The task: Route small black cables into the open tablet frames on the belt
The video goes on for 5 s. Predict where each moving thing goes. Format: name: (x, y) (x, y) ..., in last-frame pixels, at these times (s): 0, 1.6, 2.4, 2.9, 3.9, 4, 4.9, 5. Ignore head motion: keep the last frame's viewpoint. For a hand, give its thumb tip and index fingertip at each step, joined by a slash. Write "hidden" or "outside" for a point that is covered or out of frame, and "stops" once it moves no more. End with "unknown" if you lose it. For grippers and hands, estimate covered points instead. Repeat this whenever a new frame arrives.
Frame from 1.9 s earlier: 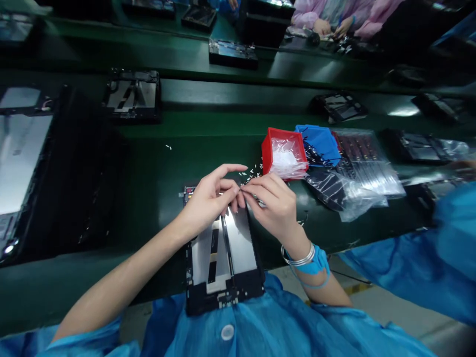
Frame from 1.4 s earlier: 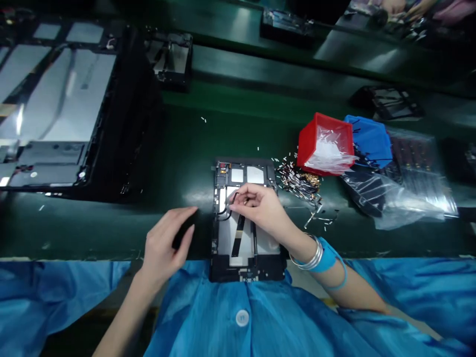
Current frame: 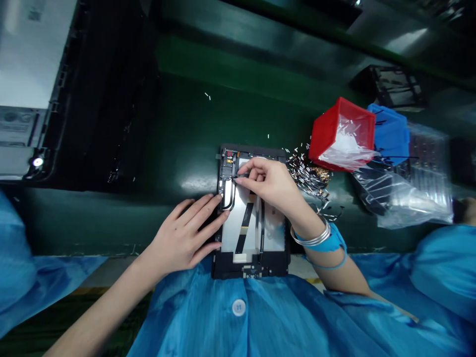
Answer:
open black tablet frame: (251, 212) (251, 212) (266, 147) (243, 92) outside stops
small black cable: hidden hidden hidden (337, 223) (316, 184) (316, 183) (301, 172) (300, 169)
left hand: (220, 241)/(228, 213) (214, 213)/(229, 187) (228, 195)/(225, 160) unknown
right hand: (236, 180)/(239, 176) (284, 185)/(284, 176) (346, 205)/(333, 199) (348, 227)/(342, 231) (331, 184)/(319, 185) (327, 184)/(316, 186) (312, 166)/(304, 173) (342, 153)/(330, 159)

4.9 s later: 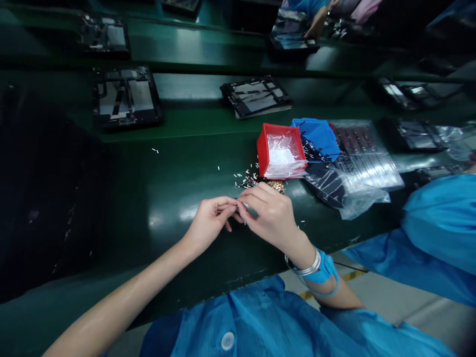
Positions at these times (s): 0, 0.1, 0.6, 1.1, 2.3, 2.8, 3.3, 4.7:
open black tablet frame: (257, 96) (257, 96) (257, 96) hidden (205, 233) stops
small black cable: (238, 202) (238, 199) (248, 191) (278, 179) (195, 238) (165, 227) (166, 221) hidden
left hand: (243, 206)/(241, 208) (242, 204)/(239, 202) (251, 201)/(245, 186) unknown
right hand: (243, 196)/(242, 202) (263, 178)/(259, 184) (255, 193)/(249, 198) (290, 185)/(282, 180) (193, 233)/(199, 221) (164, 230)/(164, 222) (164, 222)/(167, 222) (182, 206)/(176, 200)

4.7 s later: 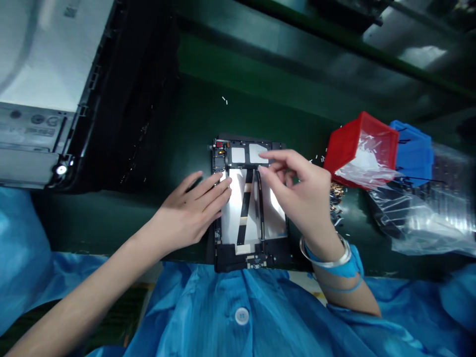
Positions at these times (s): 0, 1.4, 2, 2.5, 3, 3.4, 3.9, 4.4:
open black tablet frame: (251, 203) hidden (225, 14) stops
small black cable: hidden (334, 222) (346, 259) (341, 250) (317, 206) (301, 195) (298, 189) (284, 182)
right hand: (261, 168)/(255, 159) (346, 233)/(343, 231) (344, 260)/(348, 264) (343, 257)/(342, 258) (328, 218)/(329, 219) (305, 211)/(307, 208) (360, 180)/(347, 176) (284, 198)/(278, 196)

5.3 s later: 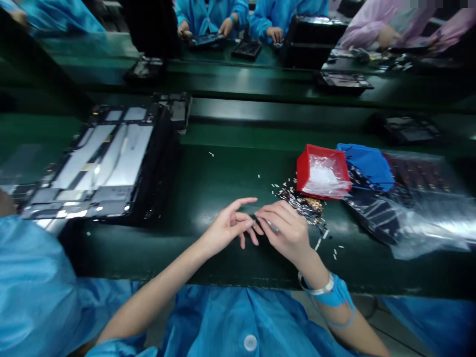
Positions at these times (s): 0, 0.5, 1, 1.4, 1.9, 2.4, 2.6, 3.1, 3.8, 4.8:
open black tablet frame: (100, 164) (106, 156) (190, 211) (244, 246) (242, 241) (242, 241) (242, 241) (242, 241) (242, 241) (226, 234)
small black cable: (257, 218) (280, 210) (292, 205) (270, 220) (218, 222) (218, 223) (220, 221) (221, 219) (221, 214) hidden
left hand: (257, 225)/(256, 202) (82, 160)/(66, 173) unknown
right hand: (259, 218)/(253, 220) (286, 206)/(281, 209) (297, 201)/(297, 200) (276, 210)/(281, 205) (217, 224)/(219, 220) (219, 222)/(219, 224) (221, 221)/(222, 222) (221, 221)/(221, 221) (222, 216)/(222, 216) (255, 237)/(256, 222)

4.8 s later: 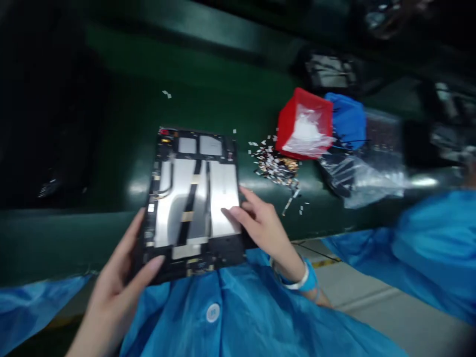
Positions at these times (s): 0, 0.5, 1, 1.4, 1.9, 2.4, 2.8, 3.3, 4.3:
open black tablet frame: (193, 203) (200, 135) (209, 35) (209, 35) (209, 35) (209, 35) hidden hidden hidden
small black cable: hidden (296, 199) (293, 202) (291, 216) (278, 206) (278, 206) (278, 206) (278, 206) (273, 207)
right hand: (230, 205)/(231, 186) (304, 193)/(300, 194) (305, 194)/(303, 200) (303, 206)/(298, 209) (308, 198)/(306, 202) (314, 203)/(311, 202) (312, 204)/(308, 208) (297, 206)/(295, 209) (290, 221)/(283, 206)

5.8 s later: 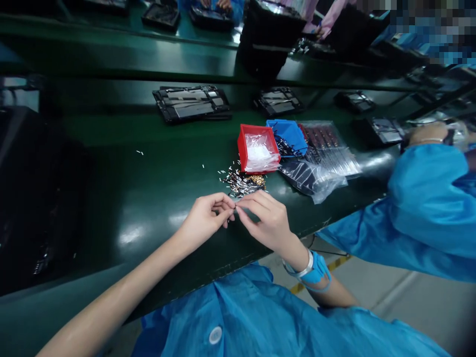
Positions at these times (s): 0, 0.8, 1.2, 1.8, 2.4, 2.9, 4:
open black tablet frame: (192, 103) (192, 103) (192, 103) (192, 103) (192, 103) (192, 103) (135, 99)
small black cable: (236, 204) (218, 186) (215, 182) (220, 189) (220, 191) (219, 191) (213, 173)
left hand: (237, 211)/(236, 211) (217, 186)/(216, 183) (205, 185)/(209, 180) (223, 188)/(219, 203) (221, 193)/(229, 194) (224, 190)/(222, 201) (98, 104)/(87, 104)
right hand: (240, 205)/(237, 209) (247, 165)/(239, 164) (236, 194)/(241, 198) (239, 184)/(232, 186) (228, 185)/(220, 184) (228, 185)/(220, 186) (228, 171)/(222, 176)

